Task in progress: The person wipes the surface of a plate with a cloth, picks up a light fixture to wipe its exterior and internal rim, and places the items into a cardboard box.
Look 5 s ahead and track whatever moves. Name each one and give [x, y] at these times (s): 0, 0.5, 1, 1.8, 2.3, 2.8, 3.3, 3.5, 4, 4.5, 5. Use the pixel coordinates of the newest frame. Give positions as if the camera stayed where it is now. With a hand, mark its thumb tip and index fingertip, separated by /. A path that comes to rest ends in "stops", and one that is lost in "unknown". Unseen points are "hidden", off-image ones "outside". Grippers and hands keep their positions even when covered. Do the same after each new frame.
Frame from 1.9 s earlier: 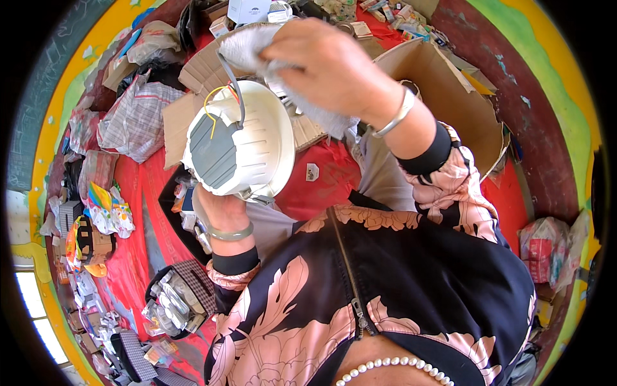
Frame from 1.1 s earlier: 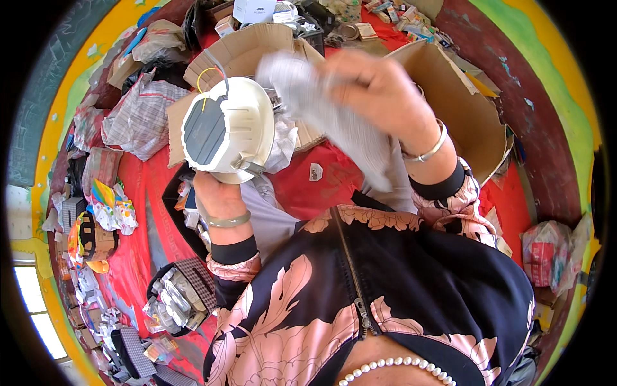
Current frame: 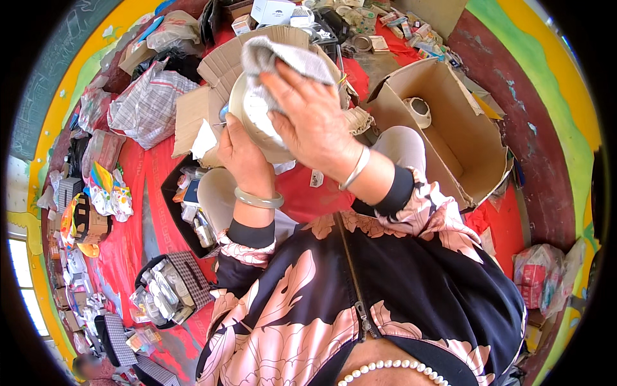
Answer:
white round downlight fixture with grey back: [258, 116] [247, 112] [225, 108] [302, 88] [260, 101] [272, 119] [284, 125] [282, 121] [280, 122] [277, 119] [260, 116]
grey cleaning cloth: [284, 66] [307, 185] [317, 176] [323, 157] [257, 134] [299, 63] [288, 62] [308, 46] [318, 51] [268, 49] [300, 143]
left hand: [227, 118]/[246, 110] [201, 130]/[214, 110] [195, 125]/[211, 101] [258, 135]/[248, 115] [233, 163]/[257, 134] [253, 157]/[256, 128] [264, 168]/[266, 130] [278, 167]/[271, 130] [257, 170]/[257, 134] [245, 163]/[259, 121] [219, 169]/[233, 130]
right hand: [279, 112]/[267, 80] [338, 159]/[304, 162] [335, 154]/[318, 146] [321, 107]/[322, 81] [284, 178]/[257, 159] [309, 105]/[289, 84] [295, 112]/[274, 89] [300, 84]/[282, 56] [334, 71]/[315, 50] [283, 80]/[253, 63] [347, 145]/[325, 149]

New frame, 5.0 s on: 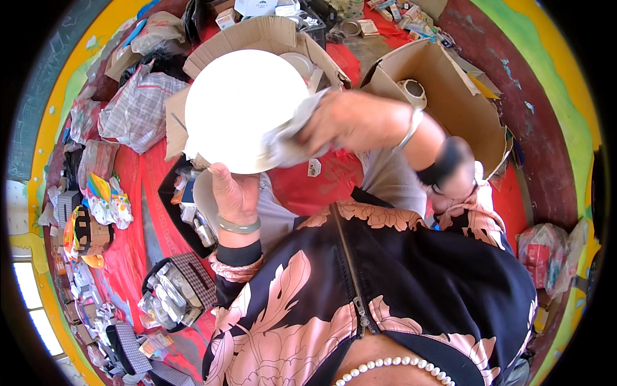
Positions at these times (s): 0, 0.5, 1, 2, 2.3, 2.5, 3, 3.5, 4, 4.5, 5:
white round downlight fixture with grey back: [247, 111] [254, 115] [226, 103] [329, 60] [378, 44] [415, 25] [431, 35] [437, 100] [395, 116] [386, 120] [389, 113]
grey cleaning cloth: [292, 135] [232, 51] [353, 159] [382, 101] [395, 84] [402, 74] [409, 72] [339, 74] [321, 110] stops
left hand: [208, 172]/[221, 128] [230, 165]/[237, 116] [188, 165]/[199, 122] [269, 78]/[286, 65] [333, 42]/[334, 36] [379, 12]/[377, 13] [388, 7]/[403, 28] [314, 35]/[313, 48] [290, 71]/[292, 87] stops
right hand: [342, 134]/[319, 140] [273, 72]/[251, 56] [380, 150]/[363, 153] [387, 71]/[369, 65] [416, 60]/[404, 58] [444, 46]/[435, 47] [456, 56]/[454, 44] [454, 98]/[453, 102] [413, 124]/[411, 123] [398, 129]/[395, 134] [400, 116]/[409, 114]

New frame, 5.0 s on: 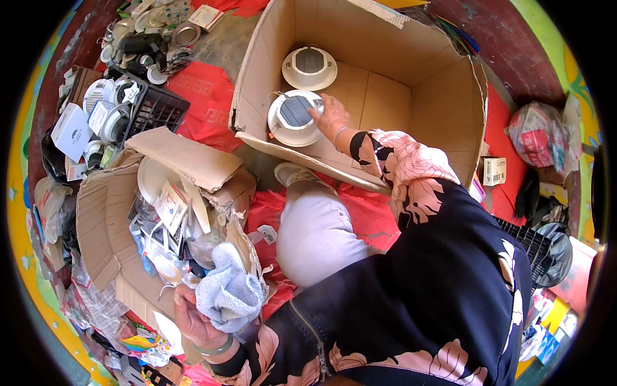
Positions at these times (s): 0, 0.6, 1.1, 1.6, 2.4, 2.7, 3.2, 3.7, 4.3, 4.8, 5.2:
white round downlight fixture with grey back: [297, 117] [261, 242] hidden hidden hidden hidden hidden hidden hidden hidden hidden
white round downlight fixture with grey back: [155, 178] [155, 178] [155, 178] [155, 178] [161, 176] [121, 223] [155, 364] outside outside outside outside
grey cleaning cloth: [229, 291] [250, 355] [237, 301] [218, 280] [220, 276] [234, 269] [242, 253] [223, 338] outside [203, 382] outside
left hand: [169, 295]/[190, 304] [197, 379]/[218, 372] [148, 369]/[150, 355] [143, 183]/[147, 186] [159, 193]/[151, 181] [113, 234]/[110, 219] [151, 374]/[141, 353] outside/[191, 373] outside/[205, 378] outside/[191, 382] outside/[196, 377]
right hand: [313, 114]/[321, 100] [245, 219]/[198, 171] [238, 303]/[218, 295] [224, 292]/[208, 275] [221, 279]/[203, 266] [235, 269]/[207, 258] [239, 232]/[202, 231] [207, 349]/[186, 326] outside [191, 383]/outside outside

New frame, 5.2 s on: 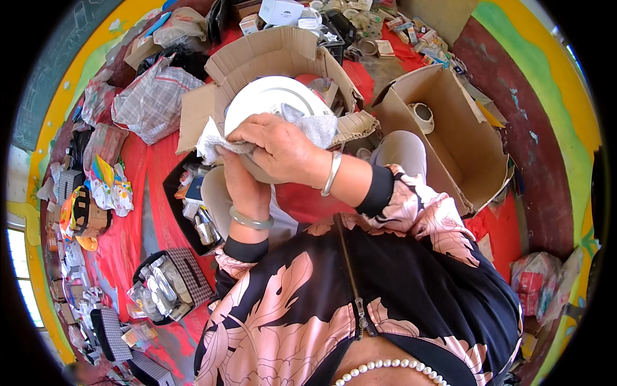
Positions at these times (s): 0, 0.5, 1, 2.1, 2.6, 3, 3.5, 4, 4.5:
white round downlight fixture with grey back: [275, 111] [265, 127] [250, 116] [258, 101] [237, 113] [267, 106] [304, 104] [270, 124] [278, 138]
grey cleaning cloth: [289, 130] [269, 87] [309, 100] [260, 98] [314, 106] [276, 142] [373, 144] [357, 101] [294, 77]
left hand: [218, 146]/[242, 126] [215, 133]/[231, 113] [204, 136]/[218, 112] [205, 130]/[220, 100] [188, 132]/[206, 105] [216, 117]/[239, 102] [231, 131]/[251, 114] [230, 137]/[250, 117] [248, 134]/[267, 123]
right hand: [260, 146]/[237, 142] [287, 68]/[272, 67] [287, 136]/[286, 133] [275, 120]/[256, 90] [334, 117]/[314, 98] [301, 144]/[280, 124] [359, 94]/[349, 91] [364, 72]/[362, 71] [267, 118]/[258, 101]

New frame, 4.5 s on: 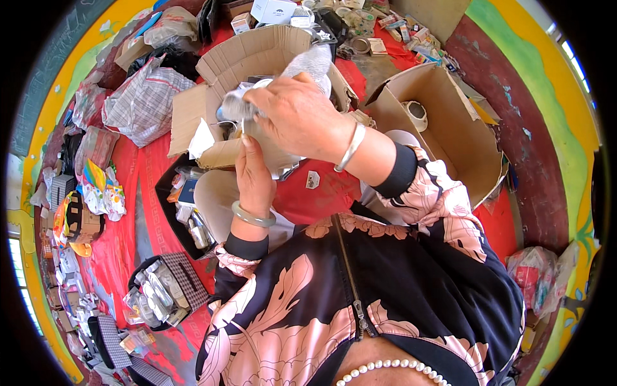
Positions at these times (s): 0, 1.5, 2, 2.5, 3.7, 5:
white round downlight fixture with grey back: [275, 140] [258, 145] [254, 154] [258, 150] [260, 134] [246, 105]
grey cleaning cloth: [294, 77] [343, 88] [306, 118] [325, 133] [271, 80] [283, 103]
left hand: [245, 136]/[264, 124] [197, 165]/[219, 137] [192, 177]/[211, 145] [200, 170]/[217, 144] [208, 146]/[228, 118] [205, 129]/[223, 105]
right hand: [265, 119]/[256, 102] [328, 66]/[321, 59] [308, 108]/[279, 95] [318, 118]/[293, 106] [283, 79]/[261, 55] [286, 142]/[258, 127]

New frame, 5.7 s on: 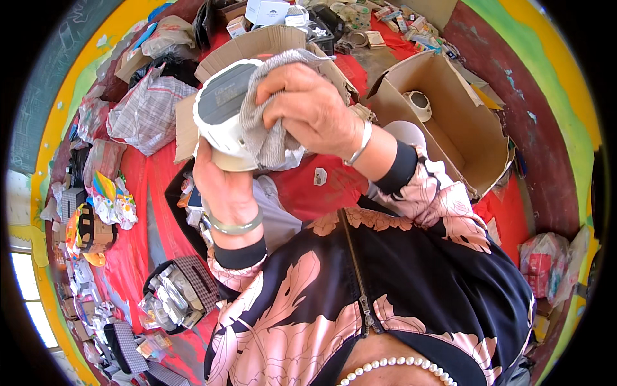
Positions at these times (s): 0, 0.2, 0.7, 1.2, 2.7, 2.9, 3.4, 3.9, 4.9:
white round downlight fixture with grey back: [231, 114] [237, 124] [234, 114] [235, 109] [248, 145] [255, 147] [254, 145] [264, 145] [271, 113]
grey cleaning cloth: [270, 111] [287, 133] [274, 156] [289, 111] [320, 48] [254, 80] [346, 62] [345, 89] [258, 127]
left hand: [203, 131]/[213, 107] [201, 135]/[209, 112] [200, 130]/[206, 105] [209, 134]/[213, 105] [192, 175]/[209, 152] [201, 171]/[218, 146] [205, 175]/[219, 153] [212, 167]/[227, 145] [233, 141]/[241, 122]
right hand: [285, 113]/[276, 121] [302, 121]/[291, 127] [283, 146]/[273, 142] [303, 103]/[284, 75] [354, 40]/[340, 22] [296, 128]/[264, 91] [392, 49]/[376, 17] [363, 69]/[348, 58] [284, 179]/[272, 172]

